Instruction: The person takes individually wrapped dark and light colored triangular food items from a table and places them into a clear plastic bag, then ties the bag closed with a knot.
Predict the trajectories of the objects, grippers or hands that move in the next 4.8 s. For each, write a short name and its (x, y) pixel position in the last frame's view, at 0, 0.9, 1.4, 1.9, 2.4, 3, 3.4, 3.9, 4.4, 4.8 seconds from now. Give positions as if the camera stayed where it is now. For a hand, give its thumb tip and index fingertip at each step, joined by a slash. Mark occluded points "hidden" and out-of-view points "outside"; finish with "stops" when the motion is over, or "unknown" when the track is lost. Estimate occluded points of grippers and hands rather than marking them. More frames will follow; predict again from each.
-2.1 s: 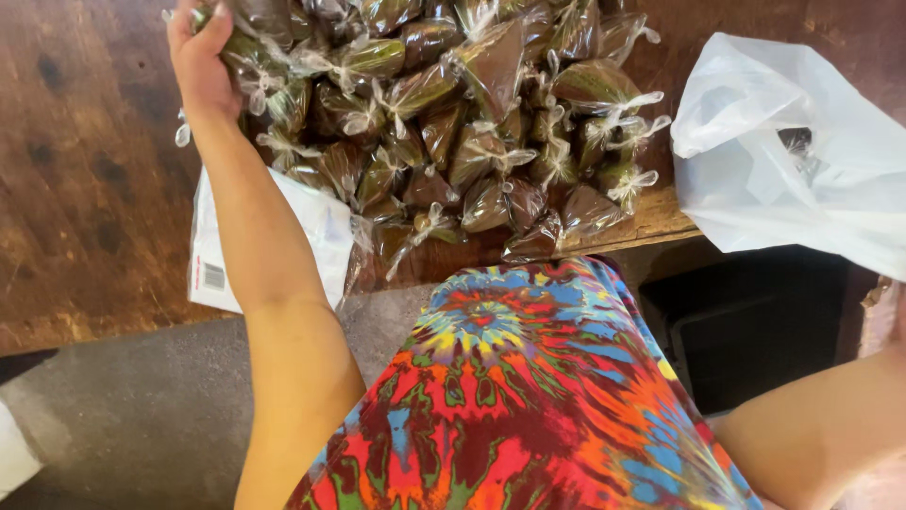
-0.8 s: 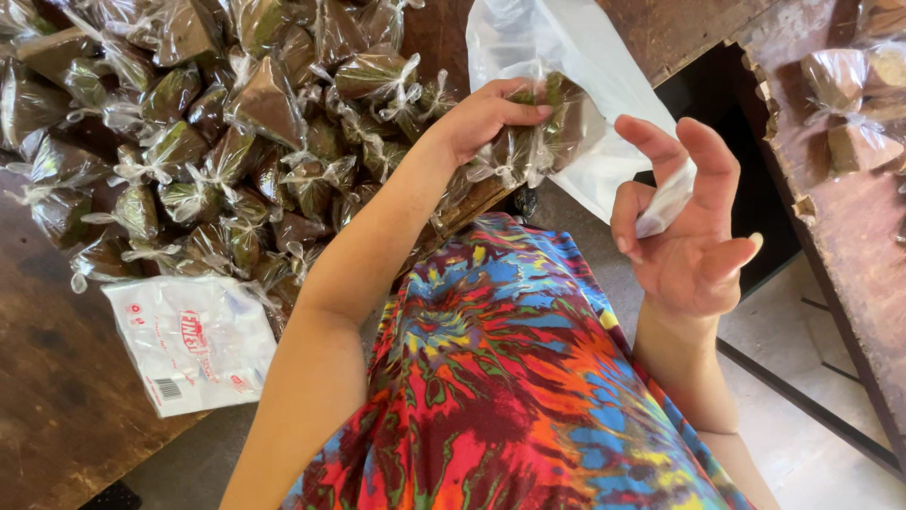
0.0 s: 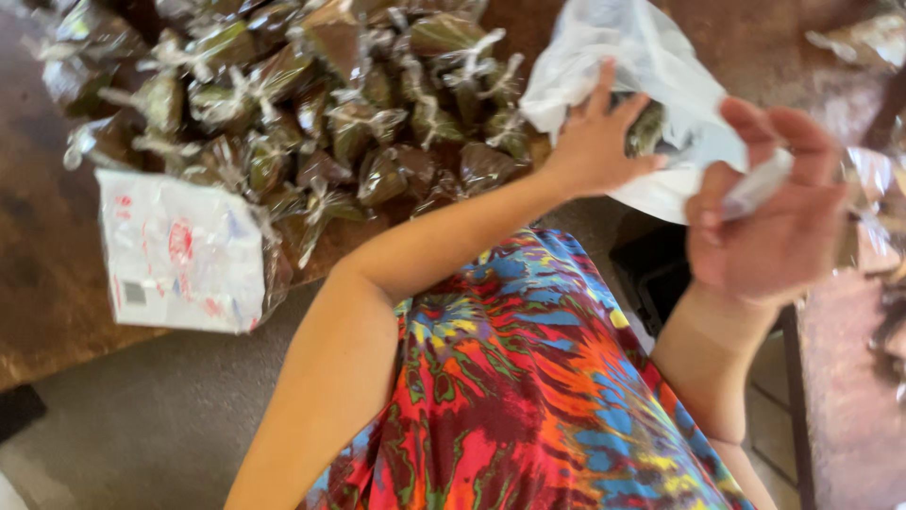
white translucent plastic bag: (637, 106) (730, 96) (719, 102) (699, 112) (579, 90) (594, 102) (716, 105) (722, 108) (713, 112) (704, 108)
handful of dark wrapped triangular cakes: hidden hidden (171, 28) (273, 15) (538, 191) (642, 158) hidden hidden hidden hidden
handful of dark wrapped triangular cakes: hidden hidden hidden hidden hidden hidden hidden (224, 55) (102, 70) (169, 50)
left hand: (652, 167)/(633, 101) (243, 22)/outside outside (291, 35)/outside (539, 171)/(558, 160) (610, 136)/(601, 132) (440, 119)/(425, 89) (259, 61)/(236, 53) (49, 26)/(42, 23) (213, 93)/(211, 53)
right hand: (849, 198)/(772, 152) (874, 225)/(867, 240) (870, 217)/(849, 226) (898, 212)/(850, 210) (708, 291)/(647, 196) (702, 296)/(642, 223) outside/(883, 169) outside/(872, 171) (904, 207)/(867, 178) (894, 199)/(860, 173)

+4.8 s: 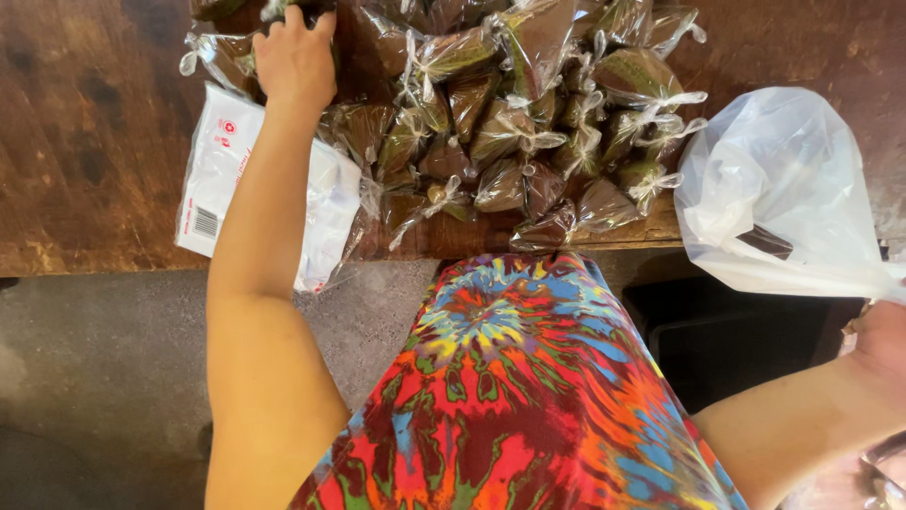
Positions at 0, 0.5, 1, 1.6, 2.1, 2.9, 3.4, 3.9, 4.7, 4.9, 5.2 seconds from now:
white translucent plastic bag: (776, 195) (772, 196) (829, 239) (883, 215) (894, 207) outside outside outside outside outside outside
handful of dark wrapped triangular cakes: (290, 17) (303, 15) (682, 227) (794, 216) hidden hidden hidden hidden hidden hidden hidden
handful of light brown wrapped triangular cakes: hidden hidden hidden hidden hidden (888, 336) outside outside outside stops
handful of light brown wrapped triangular cakes: hidden hidden hidden hidden hidden hidden hidden hidden outside (901, 167) outside
left hand: (317, 66)/(327, 29) (323, 20)/outside (659, 208)/(701, 200) (799, 193)/(809, 138) (711, 111)/(747, 81) (868, 78)/(883, 54) (840, 126)/(851, 71) (889, 190)/(883, 111) (843, 156)/(850, 77) (835, 140)/(831, 64) outside
right hand: outside outside outside outside outside (842, 326)/(875, 325) outside outside outside (870, 183)/outside outside

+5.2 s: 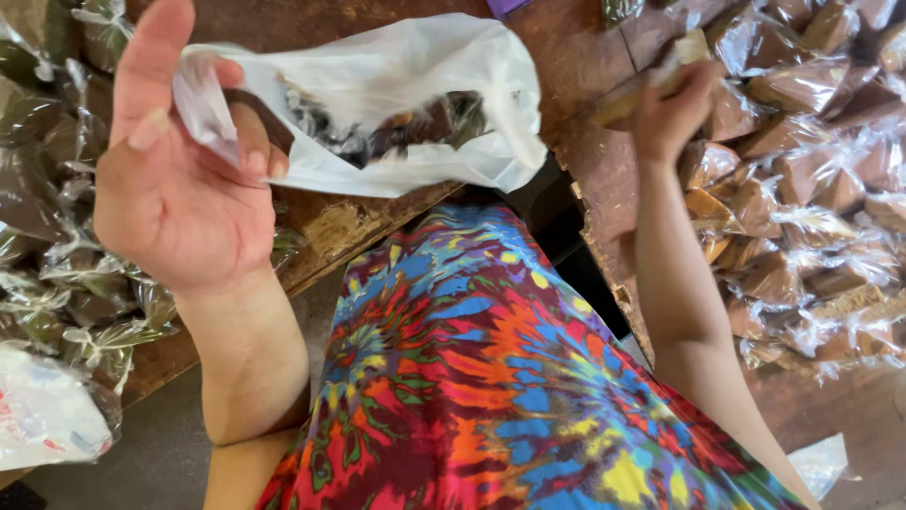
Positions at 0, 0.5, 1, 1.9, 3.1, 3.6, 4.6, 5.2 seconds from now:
white translucent plastic bag: (396, 106) (417, 115) (416, 116) (412, 123) (391, 87) (397, 80) (397, 104) (445, 95)
handful of light brown wrapped triangular cakes: (658, 78) (691, 81) (715, 109) (706, 152) (356, 102) (356, 102) (356, 102) hidden
handful of light brown wrapped triangular cakes: hidden hidden hidden hidden hidden (688, 38) (686, 98) (386, 123)
left hand: (144, 154)/(186, 60) (376, 249)/(341, 99) (406, 240)/(383, 145) (308, 204)/(266, 98) (285, 166)/(252, 85) (308, 171)/(276, 93) (340, 197)/(316, 116) (352, 212)/(332, 120)
right hand: (655, 76)/(682, 69) (675, 104)/(710, 95) (683, 135)/(728, 98) (718, 137)/(692, 106) unknown

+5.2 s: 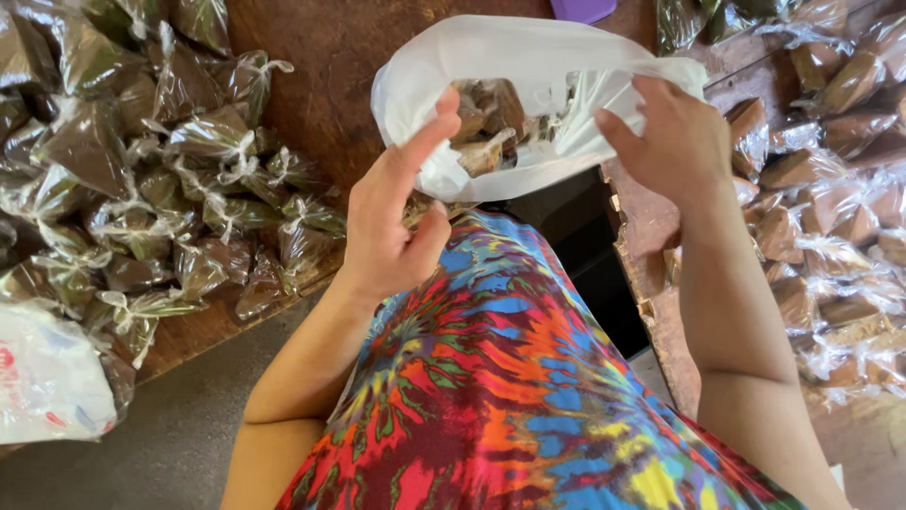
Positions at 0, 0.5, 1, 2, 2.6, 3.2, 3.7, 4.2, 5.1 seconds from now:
white translucent plastic bag: (517, 106) (532, 118) (480, 135) (447, 149) (460, 160) (448, 159) (434, 147) (431, 140) (357, 215)
left hand: (442, 202)/(444, 114) (478, 220)/(488, 211) (407, 164)/(403, 137) (465, 120)/(480, 144) (416, 165)/(409, 176) (489, 137)/(487, 79) (479, 134)/(466, 92) (485, 177)/(481, 171) (398, 276)/(381, 243)
right hand: (601, 114)/(634, 84) (665, 139)/(682, 113) (629, 41)/(636, 11) (500, 182)/(465, 133) (598, 140)/(587, 162) (474, 117)/(450, 87) (499, 97)/(471, 36) (518, 151)/(499, 129) (416, 275)/(416, 280)

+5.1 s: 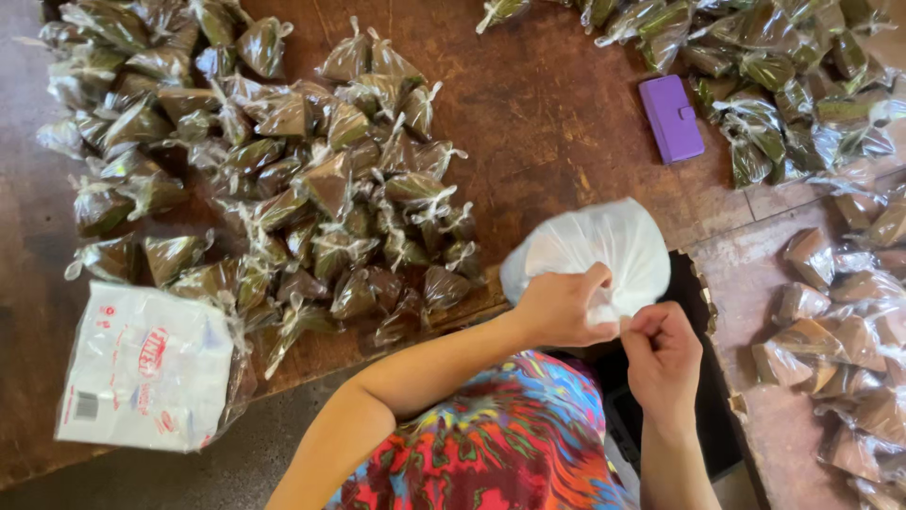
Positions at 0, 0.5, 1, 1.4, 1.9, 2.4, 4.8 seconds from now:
white translucent plastic bag: (592, 262) (440, 369) (317, 446) (183, 485) outside outside hidden
left hand: (608, 318)/(602, 288) (484, 399)/(486, 387) (375, 463)/(369, 454) (259, 499)/(251, 487) outside outside outside
right hand: (627, 322)/(636, 324) (491, 428)/(488, 428) outside/(341, 509) outside outside outside outside

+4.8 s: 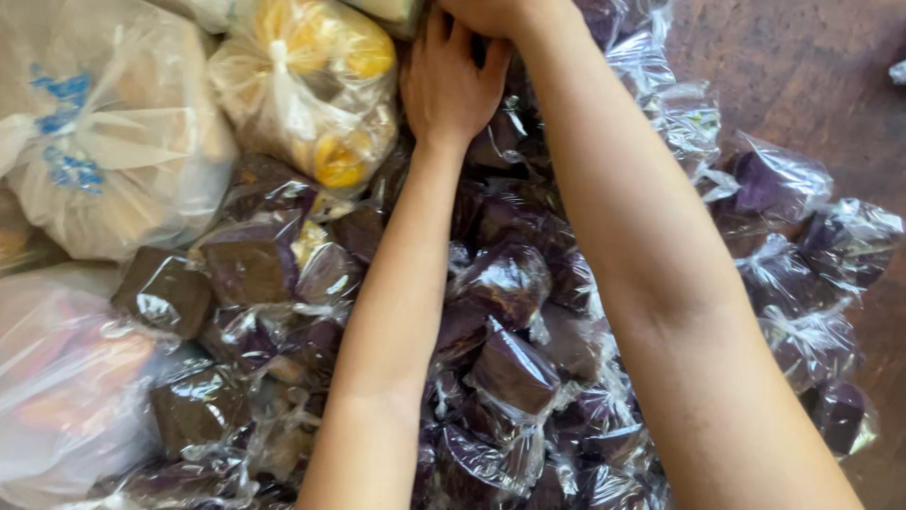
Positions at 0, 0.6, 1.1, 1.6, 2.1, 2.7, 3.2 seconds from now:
white translucent plastic bag: hidden hidden outside outside outside outside (306, 356)
bunch of purple wrapped cakes: (524, 120) (646, 151) (550, 243) (680, 258) (680, 258) (680, 258) hidden
left hand: (504, 33)/outside (622, 224)/(607, 164) (484, 457)/(462, 397) (347, 500)/(314, 463) outside/(454, 481) outside outside
right hand: (522, 41)/(536, 20) (613, 141)/(622, 119) (769, 406)/(781, 387) outside outside outside (472, 186)/(487, 186)

